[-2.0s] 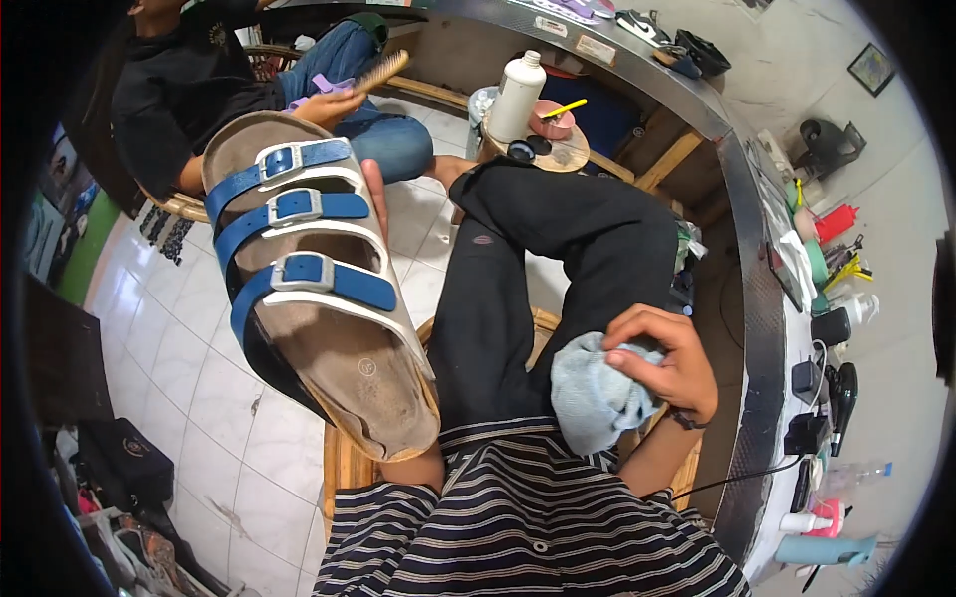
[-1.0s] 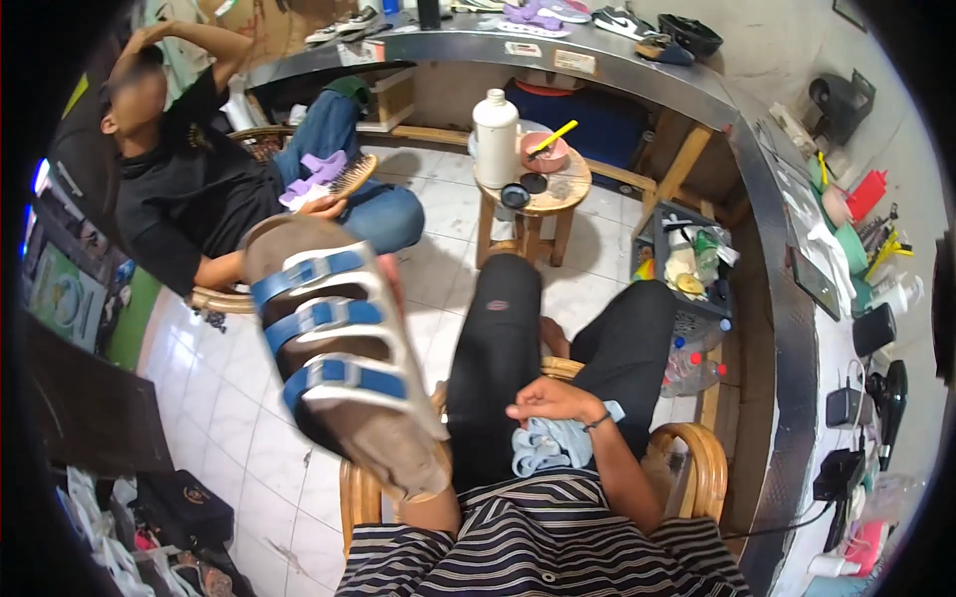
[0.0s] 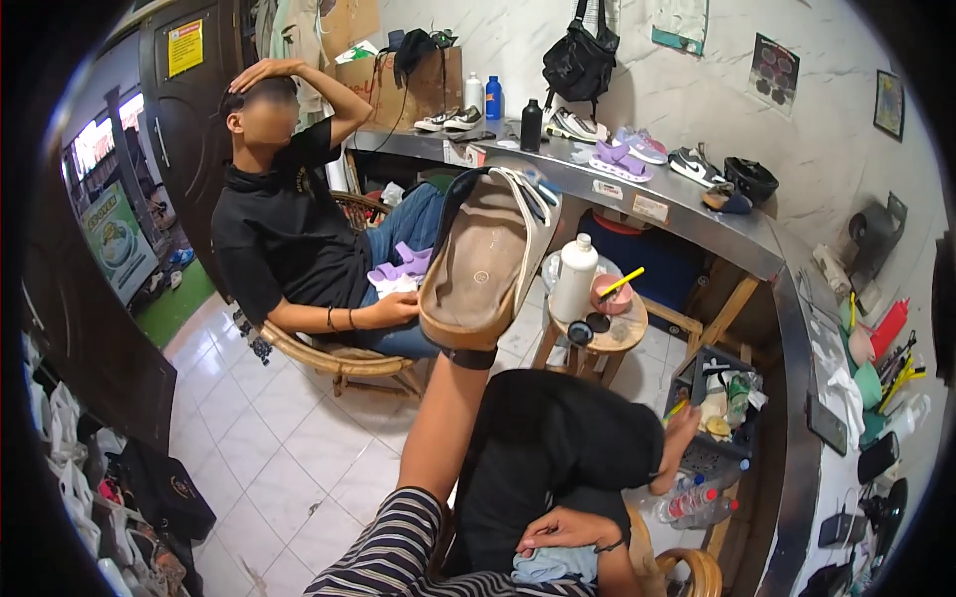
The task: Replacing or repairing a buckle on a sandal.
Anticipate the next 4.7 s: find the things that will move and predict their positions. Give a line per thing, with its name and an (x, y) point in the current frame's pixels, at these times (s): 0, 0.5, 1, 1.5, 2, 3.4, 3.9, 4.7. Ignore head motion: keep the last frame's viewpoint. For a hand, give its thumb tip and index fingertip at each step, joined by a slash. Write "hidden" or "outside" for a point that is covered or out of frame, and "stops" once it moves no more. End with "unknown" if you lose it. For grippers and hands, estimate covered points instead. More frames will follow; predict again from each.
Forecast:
blue and white three-buckle sandal: (487, 257) (511, 301) (522, 319) (538, 307) (542, 287) (604, 291) (602, 285) (580, 291)
left hand: (499, 268)/(520, 235) (535, 298)/(535, 278) (555, 339)/(547, 304) (489, 289)/(524, 266) (497, 298)/(506, 263) (583, 284)/(550, 235) (625, 305)/(593, 243) (589, 305)/(557, 248)
right hand: (529, 544)/(518, 551) (528, 531)/(519, 544) (542, 531)/(528, 547) (571, 521)/(552, 518) (593, 360)/(594, 334) (621, 384)/(603, 344) (607, 391)/(604, 349) (597, 381)/(593, 361)

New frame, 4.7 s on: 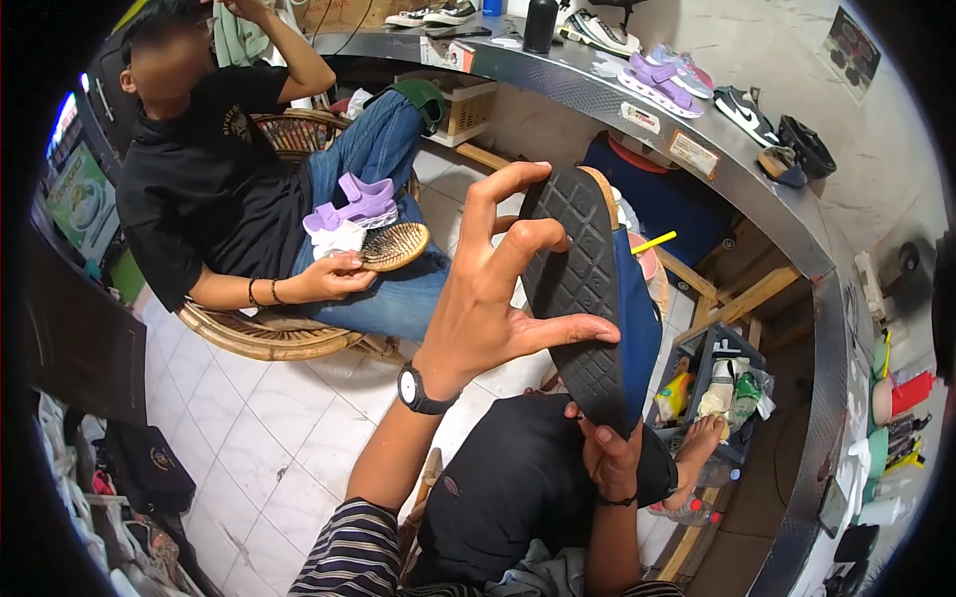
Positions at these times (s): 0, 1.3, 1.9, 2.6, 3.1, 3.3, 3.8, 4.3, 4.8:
blue and white three-buckle sandal: (593, 296) (548, 303) (570, 327) (550, 317) (554, 309) (558, 308) (566, 303) (665, 307) (786, 287)
left hand: (607, 342)/(565, 235) (583, 325)/(539, 231) (585, 318)/(544, 232) (577, 308)/(530, 225) (482, 235)/(458, 234) (458, 242)/(457, 249) (560, 296)/(557, 224) (522, 430)/(535, 401) (506, 476)/(499, 413)
right hand: (596, 428)/(594, 384) (586, 415)/(585, 374) (598, 417)/(592, 375) (596, 407)/(591, 369) (597, 404)/(592, 363) (599, 406)/(592, 362) (600, 407)/(591, 358) (591, 401)/(591, 360) (663, 373)/(671, 331)

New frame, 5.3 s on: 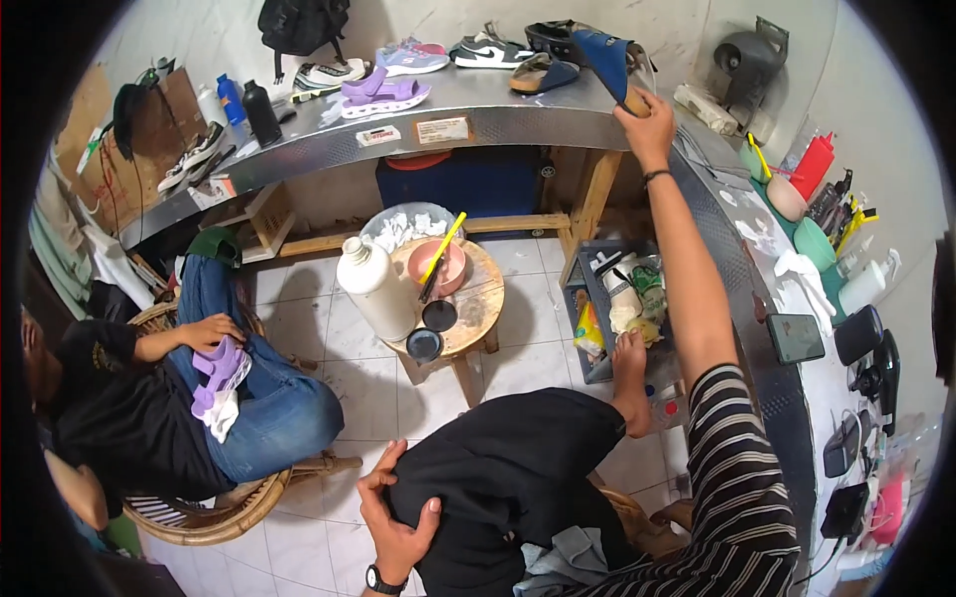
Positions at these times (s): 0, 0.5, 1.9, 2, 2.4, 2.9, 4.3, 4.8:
blue and white three-buckle sandal: (609, 63) (620, 90) (584, 108) (584, 108) hidden hidden hidden hidden
left hand: (439, 496)/(402, 478) (450, 492)/(416, 462) (650, 405)/(624, 386) (624, 393)/(606, 374) (616, 404)/(605, 373) (629, 457)/(604, 398) (633, 466)/(631, 447) (608, 484)/(589, 457)
right hand: (613, 106)/(633, 87) (632, 119)/(643, 95) (446, 443)/(454, 434) (426, 431)/(450, 431) (414, 447)/(429, 453) (451, 439)/(445, 442) (454, 436)/(453, 435) (451, 427)/(450, 425)

